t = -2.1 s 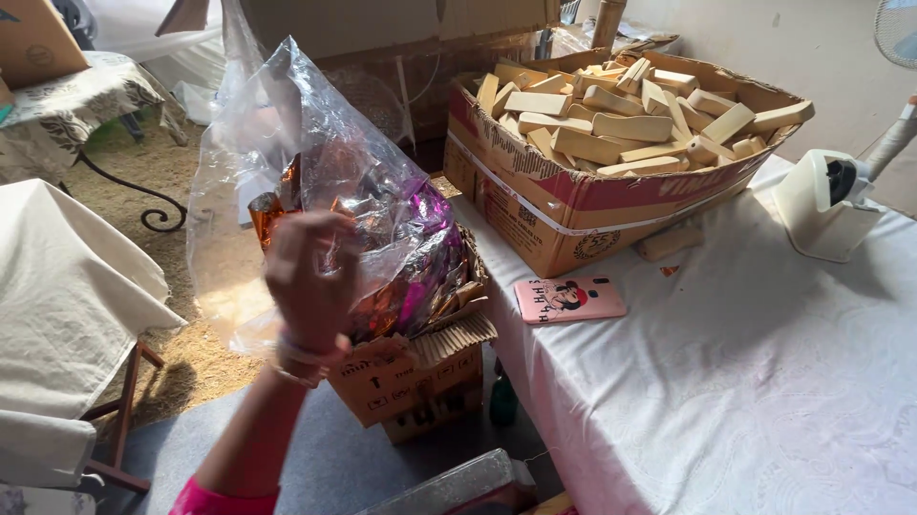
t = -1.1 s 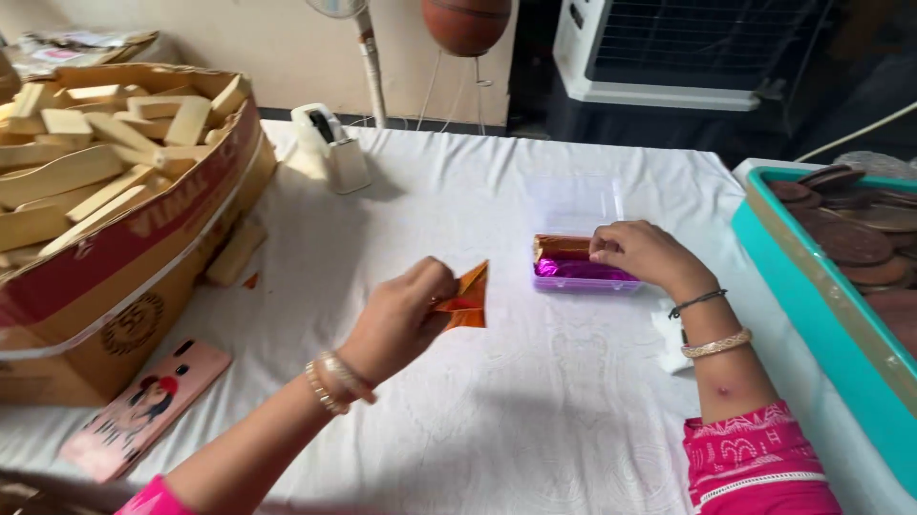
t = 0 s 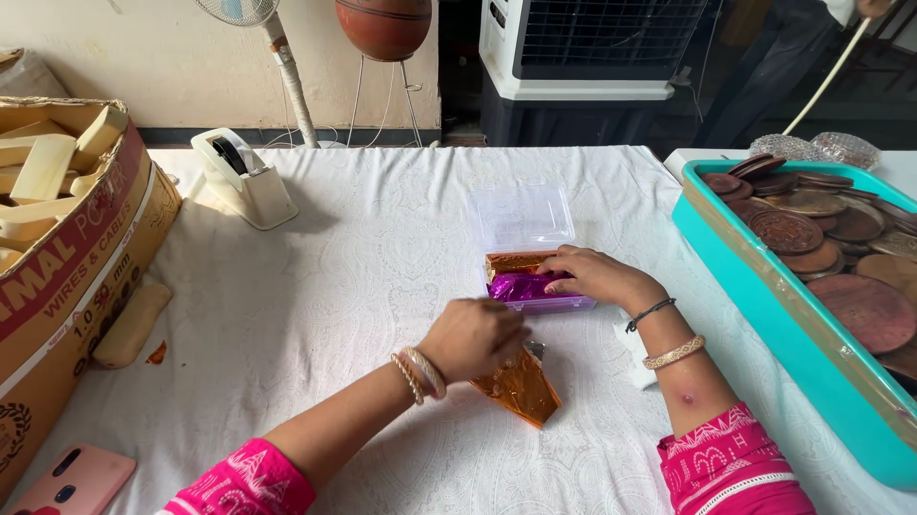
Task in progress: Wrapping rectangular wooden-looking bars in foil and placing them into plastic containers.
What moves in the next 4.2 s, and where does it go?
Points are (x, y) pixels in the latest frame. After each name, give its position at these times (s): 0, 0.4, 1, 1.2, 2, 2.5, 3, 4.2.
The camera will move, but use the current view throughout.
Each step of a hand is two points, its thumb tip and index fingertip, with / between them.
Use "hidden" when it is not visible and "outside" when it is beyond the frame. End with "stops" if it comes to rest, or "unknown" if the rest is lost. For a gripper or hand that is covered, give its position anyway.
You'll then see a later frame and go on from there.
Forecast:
purple and silver foil sheet: (527, 288) (543, 285) (554, 269) (520, 282) (431, 356) (420, 346) (431, 337) (311, 353)
pair of pale wooden bars: hidden hidden hidden hidden hidden (414, 337) (426, 320) (416, 338)
single wooden bar: (132, 325) (132, 325) (132, 325) (132, 325) (132, 325) (132, 325) (132, 325) (151, 285)
left hand: (529, 354)/(499, 358) (534, 301)/(523, 274) (533, 274)/(518, 261) (507, 269)/(498, 254) (426, 313)/(417, 300) (396, 276)/(380, 265) (402, 298)/(394, 269) (179, 306)/(176, 299)
right hand: (546, 292)/(538, 273) (548, 279)/(546, 273) (548, 275)/(539, 255) (523, 268)/(518, 256) (475, 382)/(475, 378) (436, 346)/(445, 327) (429, 369)/(404, 333) (420, 371)/(412, 315)

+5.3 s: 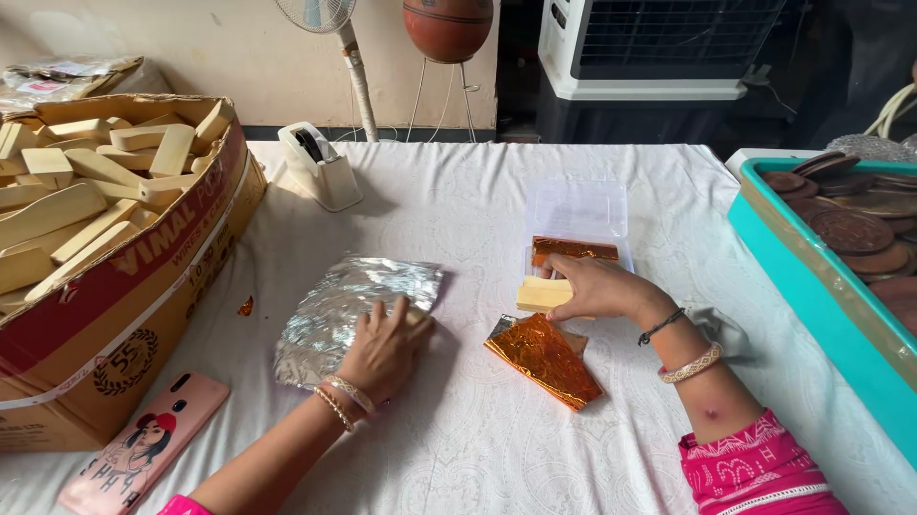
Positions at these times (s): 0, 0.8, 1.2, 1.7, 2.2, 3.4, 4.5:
orange foil sheet: (545, 359) (545, 359) (524, 336) (454, 329) (500, 375) (511, 386) (518, 395)
purple and silver foil sheet: (351, 318) (276, 305) stops
pair of pale wooden bars: (545, 295) (524, 307) (488, 267) (465, 225) (509, 284) (514, 333) (512, 348)
single wooden bar: (413, 318) (316, 307) stops
left hand: (421, 342)/(439, 327) (504, 332)/(516, 283) (482, 289)/(477, 261) (461, 237)/(463, 235) (500, 300)/(500, 291) (492, 338)/(505, 308) (483, 329)/(478, 304)
right hand: (551, 322)/(551, 281) (533, 329)/(560, 321) (547, 340)/(544, 312) (502, 340)/(491, 325) (533, 355)/(525, 337) (526, 329)/(516, 311) (530, 370)/(518, 336)

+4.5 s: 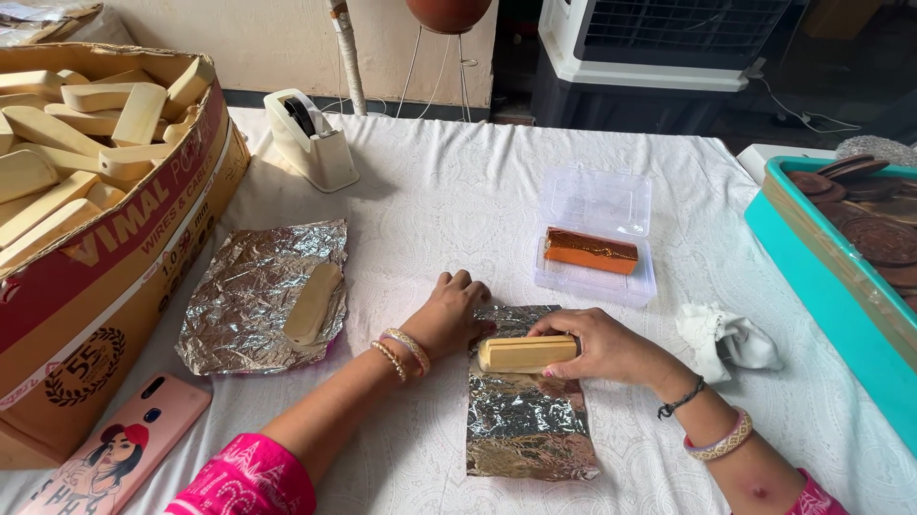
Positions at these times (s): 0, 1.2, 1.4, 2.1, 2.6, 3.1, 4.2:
orange foil sheet: (527, 401) (523, 413) (507, 387) (480, 352) (487, 350) (489, 349) (492, 334)
pair of pale wooden bars: (527, 353) (528, 358) (524, 340) (506, 310) (506, 305) (504, 305) hidden
left hand: (491, 328)/(485, 301) (506, 371)/(510, 333) (500, 355)/(513, 308) (480, 318)/(494, 284) (480, 309)/(491, 285) (482, 311)/(481, 289) (467, 317)/(479, 303)
right hand: (547, 377)/(532, 339) (519, 331)/(511, 304) (519, 295)/(517, 290) (523, 278)/(521, 263) (526, 273)/(518, 258) (524, 292)/(514, 283) (524, 324)/(522, 304)

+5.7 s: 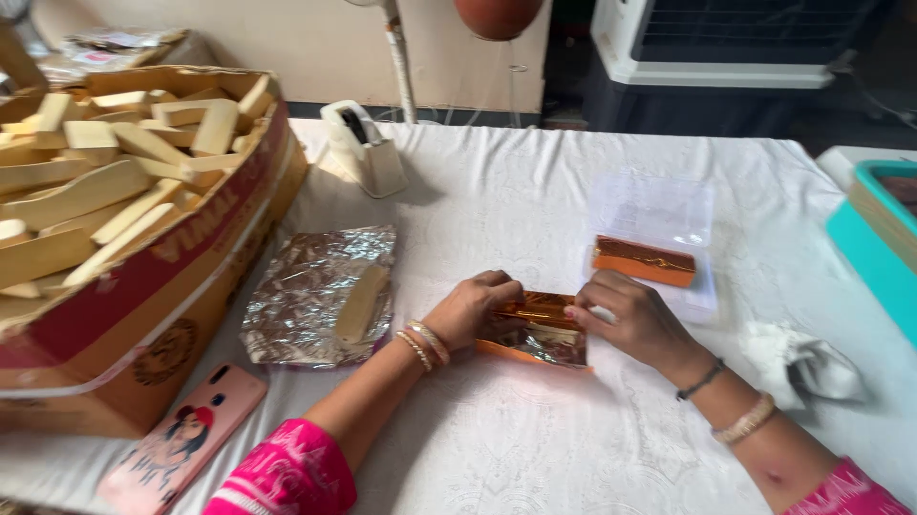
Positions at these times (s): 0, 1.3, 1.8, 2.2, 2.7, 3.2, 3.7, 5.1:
orange foil sheet: (537, 328) (533, 327) (534, 324) (535, 336) (534, 333) (533, 333) (533, 327) (527, 312)
left hand: (522, 326)/(518, 302) (516, 341)/(519, 307) (516, 339)/(516, 319) (514, 335)/(513, 322) (509, 339)/(515, 332) (508, 339)/(515, 328) (498, 336)/(523, 313) (515, 303)/(508, 290)
right hand: (568, 320)/(583, 316) (552, 340)/(549, 310) (548, 346)/(548, 312) (548, 344)/(546, 310) (552, 351)/(546, 320) (559, 345)/(551, 324) (558, 336)/(550, 313) (550, 292)/(548, 282)

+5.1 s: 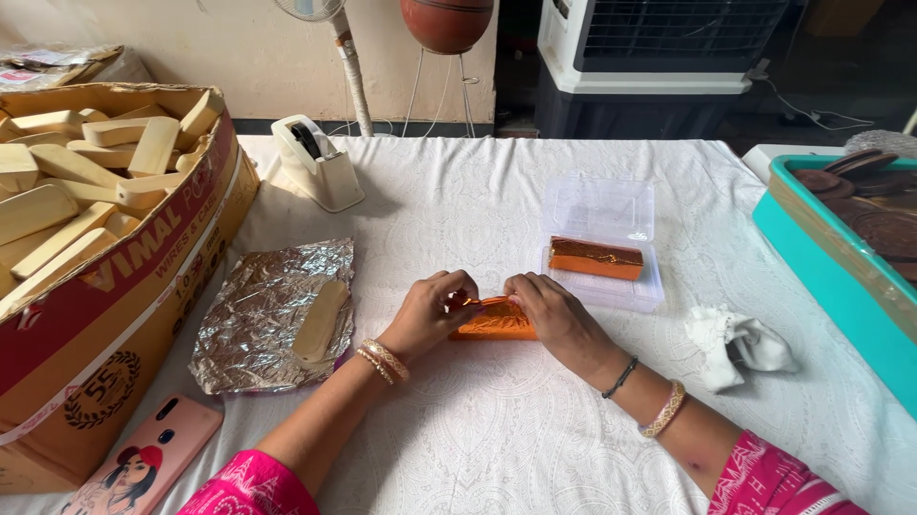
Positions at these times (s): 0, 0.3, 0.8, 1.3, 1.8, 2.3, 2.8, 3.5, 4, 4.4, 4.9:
orange foil sheet: (493, 320) (492, 321) (493, 325) (512, 322) (510, 319) (502, 316) (502, 314) (542, 274) (597, 267) stops
left hand: (481, 312)/(473, 300) (474, 305)/(470, 296) (456, 298)/(467, 299) (494, 347)/(496, 311) (492, 343)/(497, 307) (486, 334)/(493, 301) (475, 338)/(495, 290) (523, 295)/(521, 255) (579, 283)/(578, 254) (574, 286)/(577, 254) (573, 290)/(576, 263)
right hand: (514, 299)/(511, 289) (512, 302)/(506, 291) (512, 300)/(501, 307) (521, 296)/(508, 304) (517, 324)/(518, 299) (518, 342)/(511, 303) (516, 333)/(507, 298) (561, 302)/(549, 255) (617, 294)/(611, 260) stops

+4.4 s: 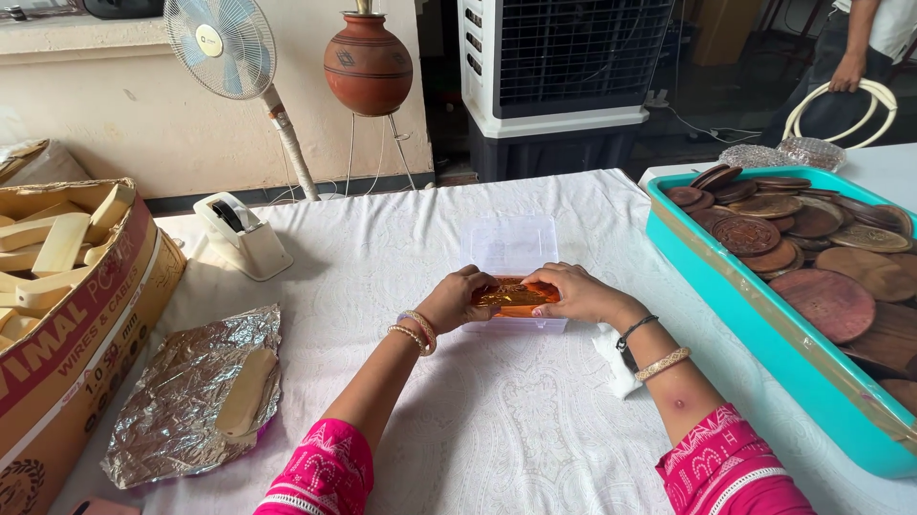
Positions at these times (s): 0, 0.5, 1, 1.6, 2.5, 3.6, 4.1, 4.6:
orange foil sheet: (514, 296) (514, 300) (513, 306) (507, 309) (513, 319) (520, 310) stops
clear plastic hinged container: (513, 283) (513, 283) (513, 283) (513, 283) (516, 303) (514, 299) stops
left hand: (497, 316)/(496, 286) (497, 320)/(496, 294) (494, 316)/(495, 303) (473, 257)/(464, 245) (484, 306)/(482, 296) (496, 335)/(494, 302) (497, 334)/(496, 300) (501, 329)/(498, 302)
right hand: (528, 318)/(523, 289) (533, 320)/(524, 294) (534, 320)/(528, 301) (533, 296)/(531, 291) (551, 260)/(549, 267) (549, 335)/(542, 291) (546, 332)/(540, 287) (546, 330)/(537, 285)

